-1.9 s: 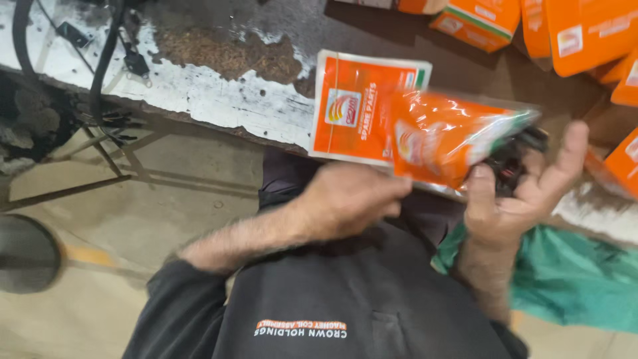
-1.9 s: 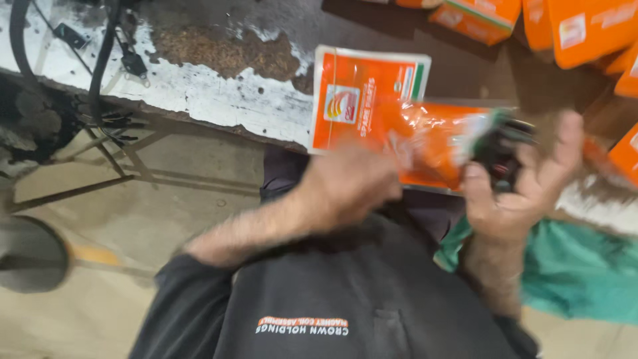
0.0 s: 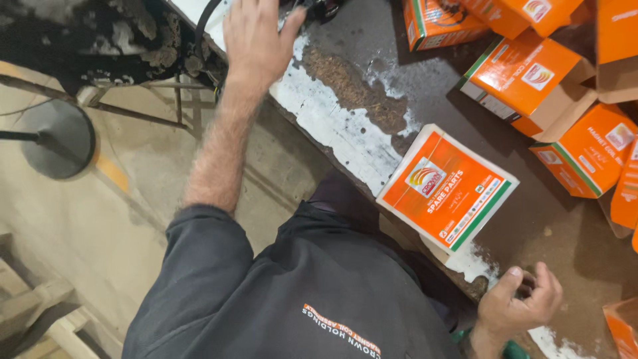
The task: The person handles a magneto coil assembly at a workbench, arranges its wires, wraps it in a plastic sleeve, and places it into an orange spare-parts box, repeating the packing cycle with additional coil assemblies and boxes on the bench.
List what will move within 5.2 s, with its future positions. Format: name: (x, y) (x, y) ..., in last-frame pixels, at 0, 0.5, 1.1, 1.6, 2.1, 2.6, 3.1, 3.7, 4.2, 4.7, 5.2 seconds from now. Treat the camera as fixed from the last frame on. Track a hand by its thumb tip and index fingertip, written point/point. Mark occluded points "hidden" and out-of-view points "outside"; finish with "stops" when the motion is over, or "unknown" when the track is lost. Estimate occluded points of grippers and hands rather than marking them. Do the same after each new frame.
black magneto coil with wires: (317, 6) (364, 91) (364, 91) (354, 145) (386, 168) (401, 165) (397, 125) (423, 186) (444, 199) (466, 213) (501, 204)
left hand: (299, 9)/outside (367, 148)/(364, 122) (344, 141)/(348, 118) (345, 153)/(358, 134) (355, 169)/(385, 156) (370, 181)/(388, 146) (385, 138)/(389, 103) (406, 166)/(430, 153) (453, 218)/(507, 191) (484, 244)/(518, 161) (506, 204)/(522, 124)
right hand: (516, 273)/(534, 266) (412, 202)/(430, 174) (383, 133)/(399, 117) (367, 160)/(401, 153) (401, 188)/(414, 197) (389, 185)/(400, 181) (394, 236)/(415, 206) (404, 232)/(452, 198) (455, 231)/(462, 217) (511, 224)/(541, 165) (489, 221)/(556, 189)

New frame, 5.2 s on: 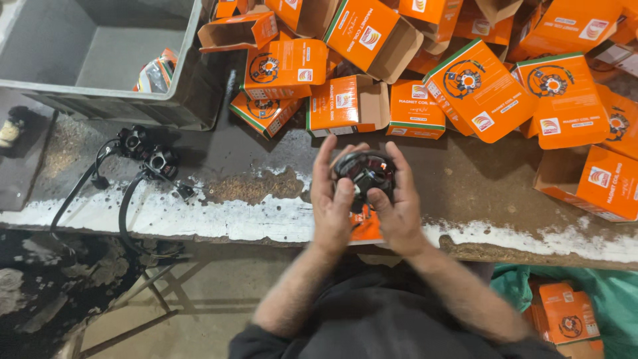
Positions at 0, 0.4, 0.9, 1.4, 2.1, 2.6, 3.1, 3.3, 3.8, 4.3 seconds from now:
black magneto coil with wires: (364, 177) (370, 190) (393, 171) (452, 196) (431, 206) (435, 206) (420, 210) (419, 219) (409, 205) (385, 191)
orange spare-parts plastic pouch: (363, 214) (363, 214) (363, 214) (362, 201) (350, 200) (353, 203) (359, 202) (359, 201) (358, 206) (357, 216)
left hand: (351, 176)/(326, 131) (366, 174)/(354, 135) (373, 180)/(350, 143) (399, 235)/(405, 214) (348, 213)/(347, 224) (382, 222)/(373, 228) (391, 216)/(381, 221) (391, 219)/(382, 223) (384, 206)/(375, 196) (386, 182)/(382, 176)
right hand: (367, 192)/(388, 144) (379, 205)/(395, 144) (407, 177)/(428, 150) (455, 195)/(470, 179) (436, 207)/(447, 187) (439, 206)/(451, 187) (420, 208)/(426, 187) (417, 216)/(422, 184) (398, 204)/(410, 157) (372, 194)/(401, 140)

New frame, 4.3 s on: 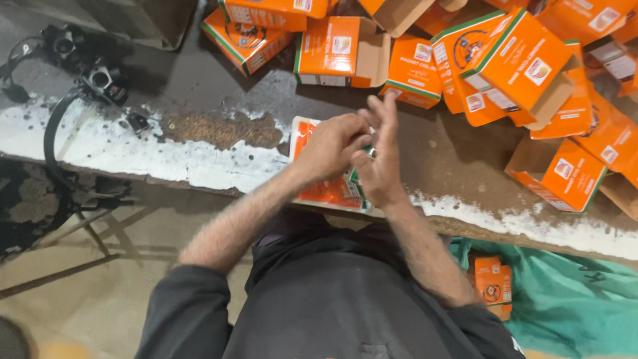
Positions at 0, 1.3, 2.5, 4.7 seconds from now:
black magneto coil with wires: (367, 152) (404, 178) hidden hidden
orange spare-parts plastic pouch: (331, 175) (380, 190) hidden hidden
black magneto coil with wires: (102, 80) hidden hidden (245, 161)
left hand: (367, 142)/(363, 136) (363, 168)/(365, 159) outside (237, 199)/(223, 178)
right hand: (353, 152)/(393, 98) (407, 193)/(420, 169) (421, 186)/(433, 169) unknown

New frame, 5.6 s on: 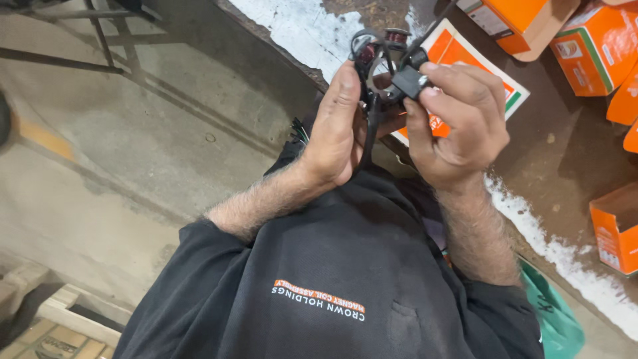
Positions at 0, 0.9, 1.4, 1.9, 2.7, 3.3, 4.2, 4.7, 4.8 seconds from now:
black magneto coil with wires: (387, 68) (436, 35) (494, 135) (492, 107) (531, 161) (621, 129) (583, 122) (544, 163) (543, 162)
orange spare-parts plastic pouch: (461, 82) (461, 82) (461, 82) (461, 82) (461, 82) (461, 82) (461, 82) (470, 107) (469, 103)
left hand: (343, 75)/(381, 67) (399, 37)/(417, 7) (499, 107)/(485, 99) (466, 76)/(471, 59) (516, 181)/(594, 97) outside (581, 135)/(596, 78) (486, 163)/(506, 150) (477, 151)/(477, 137)
right hand: (406, 94)/(426, 96) (431, 122)/(410, 75) (593, 131)/(611, 125) (476, 155)/(529, 102) (574, 158)/outside (614, 165)/outside (608, 148)/(617, 120) (573, 170)/(581, 155) (572, 170)/(581, 154)

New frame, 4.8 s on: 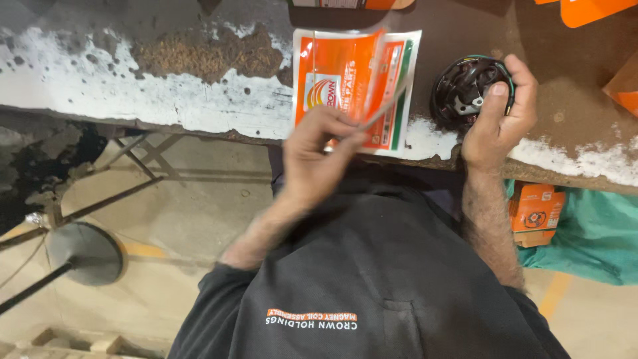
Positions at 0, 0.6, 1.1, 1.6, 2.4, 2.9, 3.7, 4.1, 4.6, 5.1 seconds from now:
black magneto coil with wires: (472, 94) (470, 94) (466, 98) (420, 115) (395, 96) (398, 74) (411, 145) hidden hidden hidden
orange spare-parts plastic pouch: (351, 88) (317, 82) (341, 96) (342, 95) (344, 116) (341, 92) (375, 163) (373, 156) hidden hidden
left hand: (362, 137)/(351, 126) (298, 100)/(310, 105) (376, 110)/(366, 111) (386, 119)/(370, 123) (389, 59)/(382, 57) (386, 186)/(388, 163) (368, 124)/(372, 121) (359, 109)/(362, 105) unknown
right hand: (502, 87)/(509, 62) (498, 87)/(507, 60) (495, 95)/(506, 61) (427, 98)/(437, 55) (377, 107)/(436, 22) (372, 104)/(423, 35) (411, 166)/(414, 138) (421, 140)/(409, 114) (486, 116)/(500, 97) (487, 103)/(503, 77)

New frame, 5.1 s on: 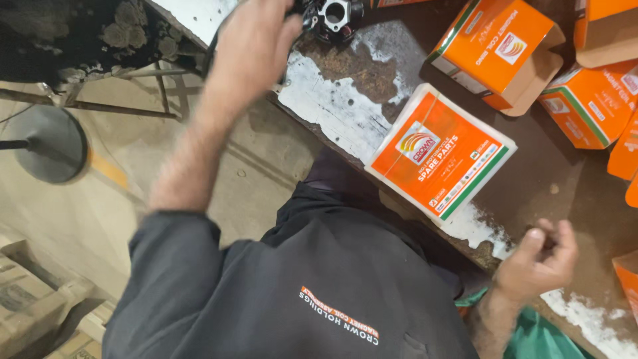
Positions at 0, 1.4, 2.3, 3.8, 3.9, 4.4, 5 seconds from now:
black magneto coil with wires: (334, 15) (384, 132) (436, 170) (438, 160) (433, 209) (445, 164) (452, 192)
left hand: (294, 32)/(288, 8) (365, 152)/(367, 112) (399, 167)/(430, 165) (441, 167)/(443, 136) (436, 192)/(444, 173) (444, 157)/(453, 132) (453, 205)/(497, 150)
right hand: (535, 229)/(558, 218) (416, 168)/(437, 137) (443, 198)/(472, 210) (481, 233)/(486, 231) (498, 209)/(509, 210) (448, 201)/(482, 168) (478, 214)/(514, 181)

